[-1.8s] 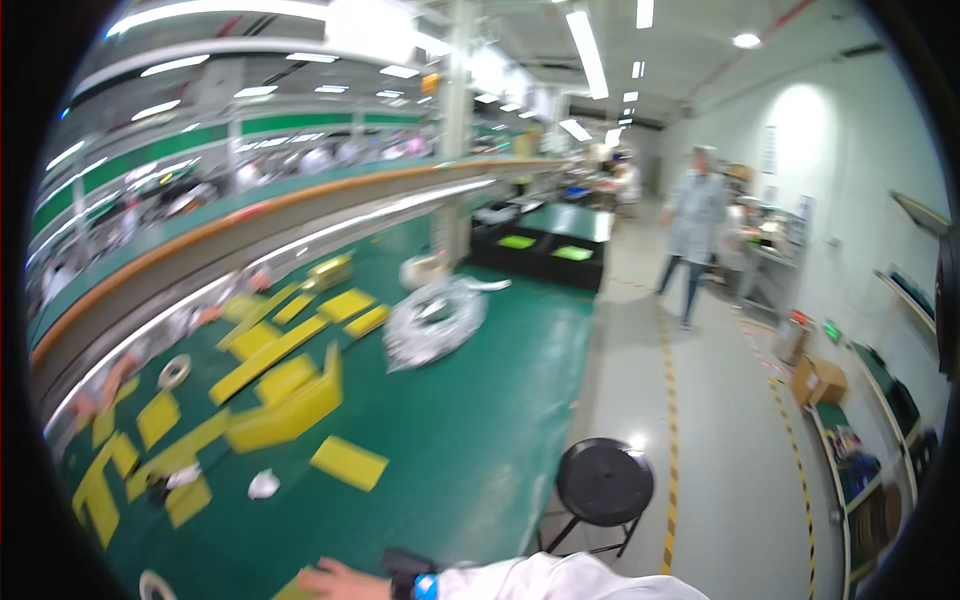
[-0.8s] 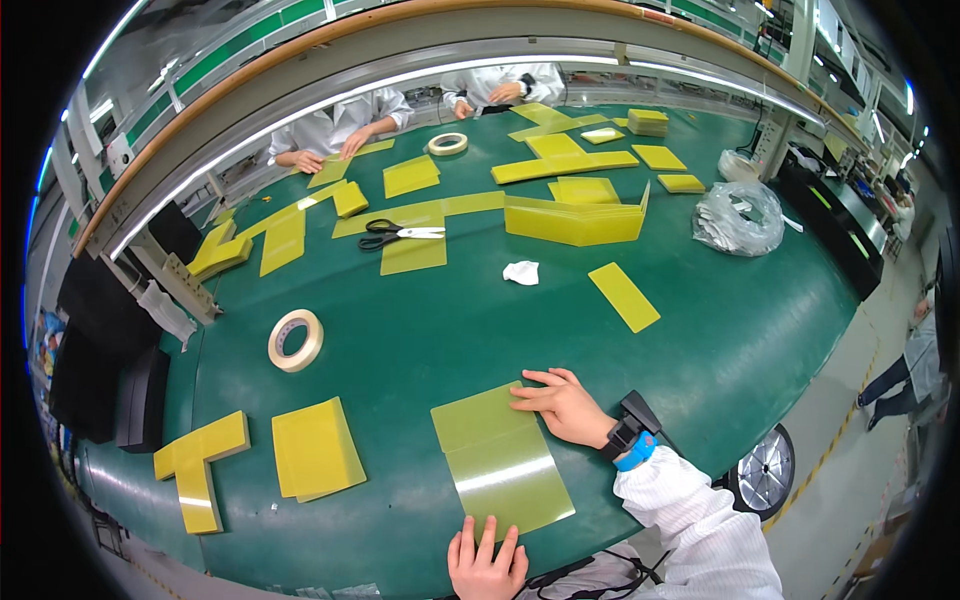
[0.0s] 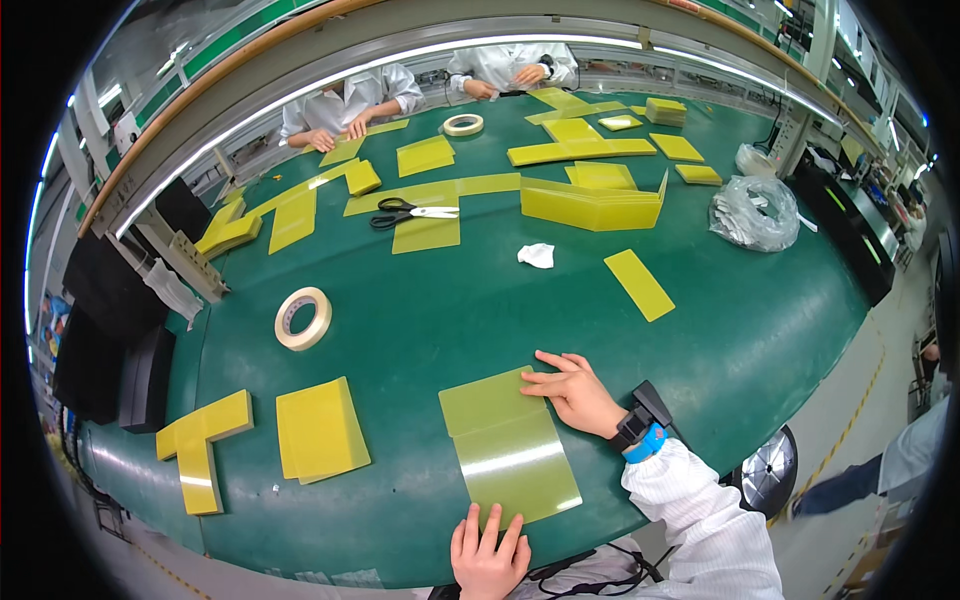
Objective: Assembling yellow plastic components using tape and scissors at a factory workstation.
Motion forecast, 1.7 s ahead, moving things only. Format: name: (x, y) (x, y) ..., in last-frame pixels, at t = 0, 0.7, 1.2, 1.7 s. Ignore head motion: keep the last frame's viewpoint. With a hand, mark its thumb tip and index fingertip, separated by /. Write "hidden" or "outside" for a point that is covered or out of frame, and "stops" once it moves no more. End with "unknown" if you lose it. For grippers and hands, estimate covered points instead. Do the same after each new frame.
left hand: (520, 538)/(516, 518) (518, 539)/(515, 520) (536, 542)/(532, 516) (540, 545)/(532, 519)
right hand: (554, 392)/(524, 393) (554, 392)/(524, 393) (534, 419)/(516, 410) (539, 419)/(519, 412)

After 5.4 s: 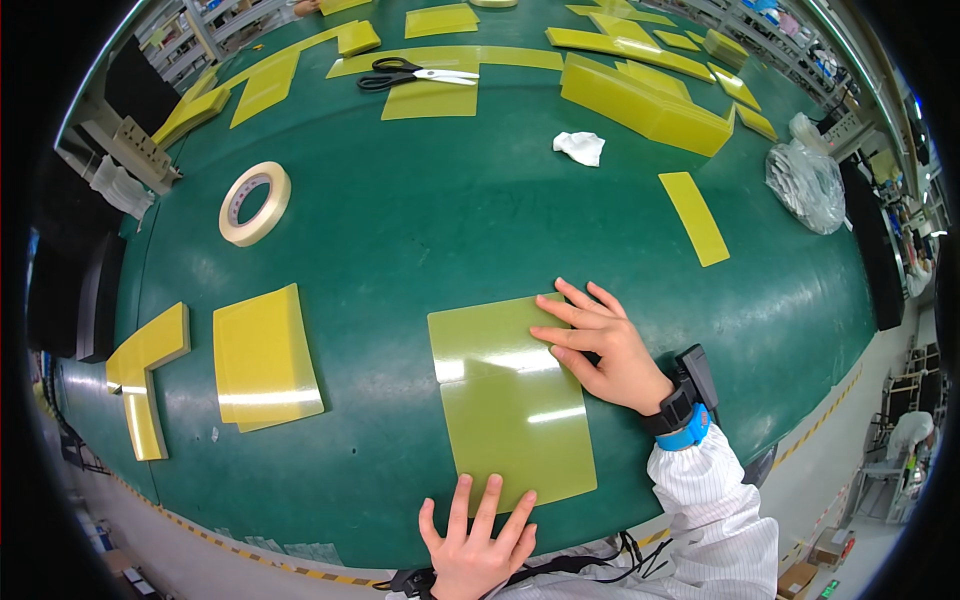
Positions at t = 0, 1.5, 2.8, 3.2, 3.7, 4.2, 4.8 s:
right hand: (560, 350)/(534, 336) (534, 403)/(505, 371) (544, 368)/(520, 349) (547, 376)/(520, 363) (554, 362)/(530, 346) (563, 340)/(543, 322) (563, 332)/(544, 315)

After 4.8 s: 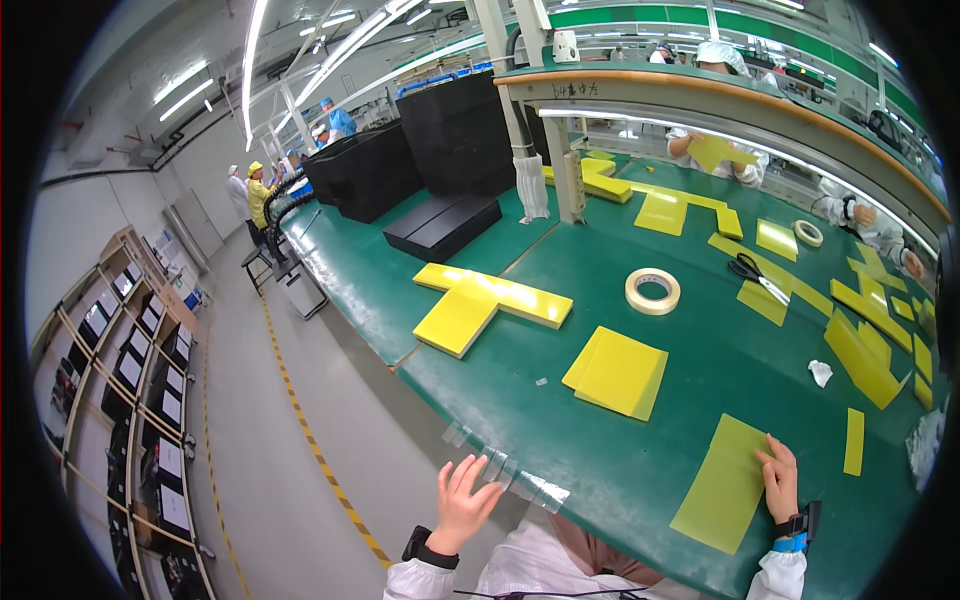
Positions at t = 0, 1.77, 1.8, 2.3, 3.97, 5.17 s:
strip of clear tape: (542, 490) (536, 492) (536, 492) (644, 533) (733, 458) (730, 461)
left hand: (502, 495)/(499, 481) (499, 463)/(493, 466) (497, 462)/(492, 466) (608, 541)/(601, 495) (712, 493)/(725, 432) (716, 493)/(728, 429)
right hand: (766, 466)/(759, 457) (765, 469)/(760, 461) (765, 469)/(759, 463) (727, 509)/(720, 498) (741, 463)/(743, 467) (735, 467)/(740, 471)

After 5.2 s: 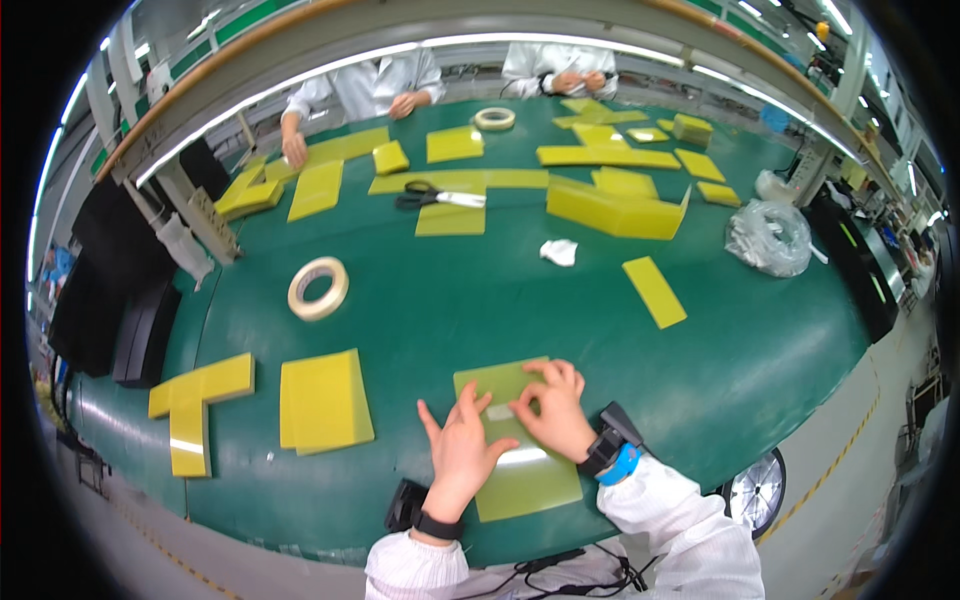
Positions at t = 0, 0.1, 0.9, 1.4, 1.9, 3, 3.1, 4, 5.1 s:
narrow yellow plastic strip: (654, 292) (654, 292) (654, 292) (654, 292) (654, 292) (654, 292) (654, 292) (659, 301) (678, 301)
left hand: (515, 444)/(472, 384) (514, 446)/(474, 389) (493, 438)/(466, 396) (500, 441)/(474, 404) (515, 442)/(482, 401) (504, 435)/(494, 413) (504, 432)/(495, 413) (518, 448)/(517, 419) (515, 449)/(516, 422)
right hand: (515, 408)/(525, 407) (514, 411)/(524, 409) (499, 409)/(514, 392) (510, 406)/(534, 378) (494, 408)/(503, 381) (545, 438)/(537, 414) (565, 403)/(562, 381) (662, 322)/(679, 301) (682, 316)/(700, 298)

